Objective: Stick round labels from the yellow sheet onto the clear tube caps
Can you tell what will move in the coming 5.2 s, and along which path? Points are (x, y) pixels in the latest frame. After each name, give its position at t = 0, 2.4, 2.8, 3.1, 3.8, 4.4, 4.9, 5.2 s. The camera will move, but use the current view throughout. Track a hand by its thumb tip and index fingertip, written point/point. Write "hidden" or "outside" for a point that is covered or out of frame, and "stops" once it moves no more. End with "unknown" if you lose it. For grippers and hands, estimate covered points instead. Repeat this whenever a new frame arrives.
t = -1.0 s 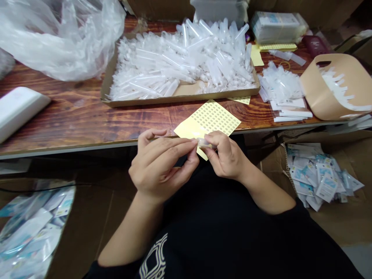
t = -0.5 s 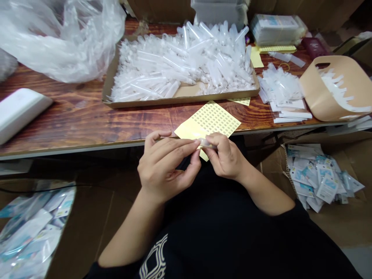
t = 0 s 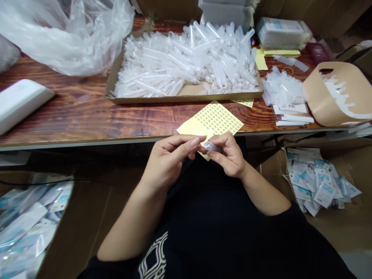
yellow label sheet: (211, 125) (211, 125) (214, 128) (213, 128) (200, 129) (200, 129) (202, 129) (203, 129)
right hand: (208, 154)/(210, 147) (234, 148)/(234, 147) (218, 146)/(219, 149) (216, 150)/(219, 152) (206, 143)/(207, 150) (203, 151)/(204, 151) (204, 152)/(208, 157) (205, 153)/(210, 160)

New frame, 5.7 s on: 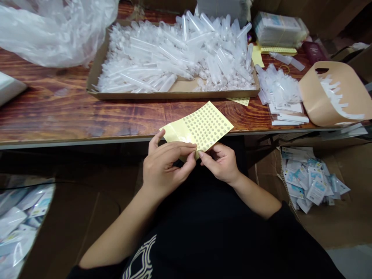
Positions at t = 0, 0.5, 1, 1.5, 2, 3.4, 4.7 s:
clear capped tubes: hidden hidden hidden hidden (200, 111) (186, 139) (197, 144)
left hand: (194, 153)/(196, 157) (182, 143)/(184, 145) (175, 138)/(177, 139) (161, 134)/(164, 135) (140, 129)/(137, 126) (154, 139)/(155, 138) (158, 146)/(157, 130)
right hand: (197, 153)/(200, 157) (203, 145)/(205, 156) (199, 150)/(211, 162) (210, 77)/(213, 69) (199, 117)/(199, 117) (191, 147)/(185, 139) (194, 149)/(189, 144)

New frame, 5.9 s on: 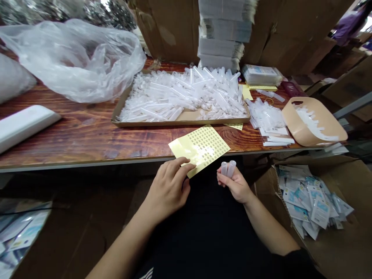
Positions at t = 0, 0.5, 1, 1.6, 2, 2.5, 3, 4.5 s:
yellow label sheet: (199, 149) (209, 153) (209, 148) (210, 148) (212, 149) (213, 148) (214, 148) (217, 148)
clear capped tubes: (228, 170) (235, 171) (236, 170) (228, 173) (229, 172) (229, 170) (228, 170) (232, 169)
left hand: (187, 176)/(195, 168) (207, 174)/(206, 184) (210, 174)/(216, 172) (213, 172)/(215, 174) (212, 169)/(214, 172) (212, 170)/(215, 171) (210, 168)/(212, 171) (213, 166)/(214, 170)

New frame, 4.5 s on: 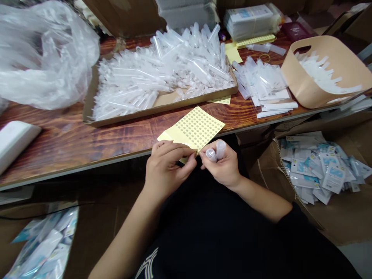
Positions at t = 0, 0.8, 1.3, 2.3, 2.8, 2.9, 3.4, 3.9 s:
clear capped tubes: (216, 152) (213, 154) (218, 143) (201, 171) (202, 169) (203, 169) (203, 169) (198, 174)
left hand: (194, 153)/(195, 156) (194, 152)/(195, 156) (188, 143)/(189, 146) (176, 178)/(183, 179) (181, 176)/(189, 175) (181, 176)/(189, 176) (183, 180)/(192, 180) (191, 178)/(188, 179)
right hand: (199, 156)/(205, 156) (197, 157)/(203, 157) (200, 145)/(208, 146) (189, 177)/(203, 175) (191, 174)/(204, 173) (191, 174)/(204, 172) (192, 175)/(204, 172) (187, 181)/(201, 175)

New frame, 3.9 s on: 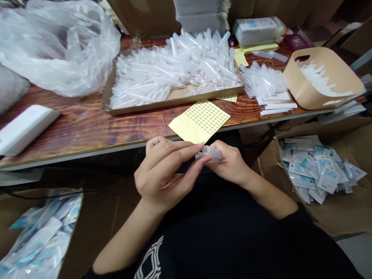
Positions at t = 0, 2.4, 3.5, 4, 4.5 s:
right hand: (199, 161)/(210, 159) (251, 66)/(252, 76) (243, 119)/(240, 119) (255, 103)/(251, 105) (243, 112)/(240, 112)

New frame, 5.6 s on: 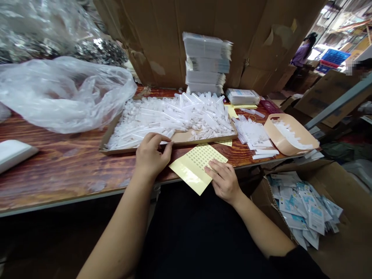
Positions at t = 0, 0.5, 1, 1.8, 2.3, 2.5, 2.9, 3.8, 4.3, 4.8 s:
yellow label sheet: (198, 167) (203, 167) (208, 166) (210, 176) (207, 170) (208, 165) (203, 166) (195, 162) (187, 167) (184, 169)
left hand: (170, 141)/(169, 143) (174, 143)/(175, 145) (175, 154)/(173, 162) (200, 186)/(194, 189) (197, 183)/(192, 185) (201, 184)/(194, 185) (200, 186)/(196, 185) (196, 185)/(193, 183) (193, 186)/(192, 185) (199, 188)/(196, 190)
right hand: (213, 176)/(203, 169) (220, 170)/(211, 166) (225, 169)/(215, 167) (227, 173)/(216, 173) (221, 177)/(213, 171) (205, 182)/(197, 182) (202, 182)/(194, 187) (197, 187)/(190, 184) (200, 192)/(193, 190) (204, 189)/(197, 189)

